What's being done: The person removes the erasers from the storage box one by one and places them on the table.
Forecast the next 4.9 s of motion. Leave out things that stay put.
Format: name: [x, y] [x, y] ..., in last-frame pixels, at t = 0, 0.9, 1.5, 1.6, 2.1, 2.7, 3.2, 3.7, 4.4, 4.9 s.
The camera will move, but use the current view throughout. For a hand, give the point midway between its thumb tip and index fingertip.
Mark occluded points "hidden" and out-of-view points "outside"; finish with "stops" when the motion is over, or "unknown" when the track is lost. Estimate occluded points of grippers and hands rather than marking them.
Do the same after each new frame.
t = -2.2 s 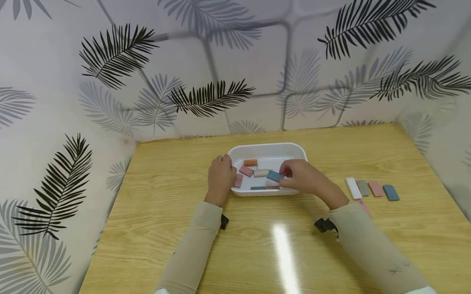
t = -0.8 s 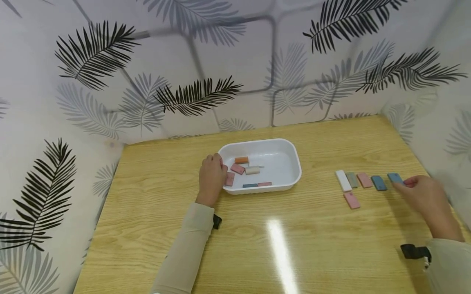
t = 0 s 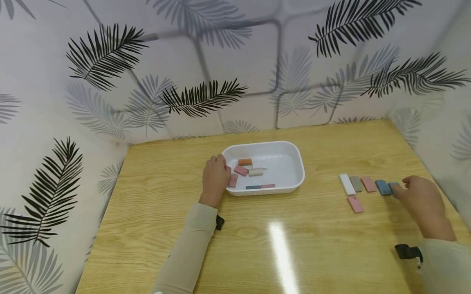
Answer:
white eraser: [259, 165] [259, 165] [259, 164] [259, 164] [261, 165] [272, 158] [280, 163] [298, 168] [334, 184] [359, 197]
right hand: [382, 180] [276, 166] [266, 164] [263, 165] [263, 165] [270, 159] [281, 165] [298, 169] [330, 184] [351, 196]

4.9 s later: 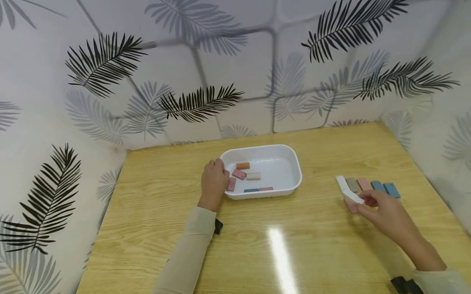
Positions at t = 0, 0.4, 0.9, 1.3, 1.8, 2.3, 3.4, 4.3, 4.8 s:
white eraser: [354, 197] [372, 206] [367, 203] [361, 202] stops
right hand: [347, 197] [365, 205] [360, 203] [354, 202] [354, 203] [353, 199] [273, 179] [260, 187] [260, 187]

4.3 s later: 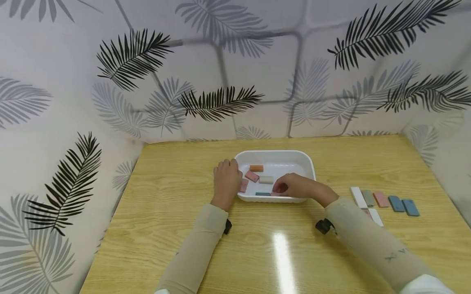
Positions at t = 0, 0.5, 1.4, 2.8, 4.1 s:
pink eraser: [277, 194] [278, 194] [281, 183] [335, 191] [398, 219]
right hand: [273, 190] [273, 191] [278, 180] [325, 188] [383, 211]

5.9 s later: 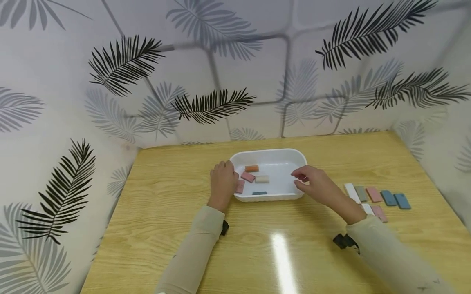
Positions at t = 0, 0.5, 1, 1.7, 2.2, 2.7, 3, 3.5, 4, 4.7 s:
beige eraser: [262, 179] [262, 179] [262, 179] [262, 179] [262, 175] [276, 177] [295, 178] [328, 180] [368, 192] [399, 212]
right hand: [291, 177] [270, 175] [266, 176] [263, 177] [261, 174] [276, 176] [294, 177] [322, 179] [362, 190] [388, 208]

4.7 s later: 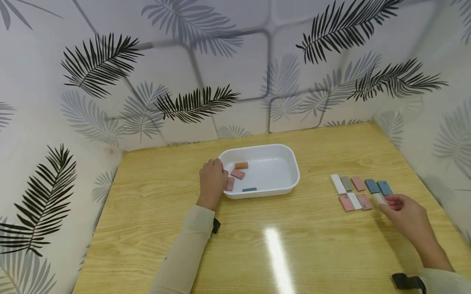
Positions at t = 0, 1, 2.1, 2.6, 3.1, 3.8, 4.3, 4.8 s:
blue eraser: [249, 189] [249, 189] [249, 189] [248, 189] [248, 188] [249, 174] [269, 177] [294, 182]
right hand: [370, 196] [349, 184] [254, 181] [243, 185] [245, 185] [247, 173] [267, 176] [290, 180]

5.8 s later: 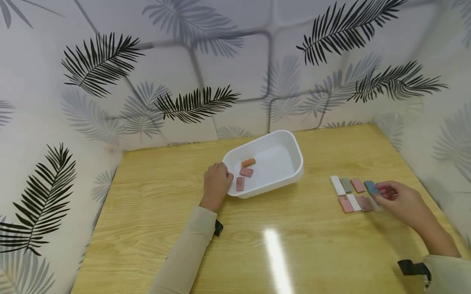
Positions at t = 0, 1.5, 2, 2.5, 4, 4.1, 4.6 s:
white plastic storage box: [264, 164] [266, 165] [268, 166] [261, 161] [271, 171] stops
blue eraser: [374, 189] [388, 205] stops
right hand: [364, 188] [376, 199] [358, 183] [297, 161] [250, 168] stops

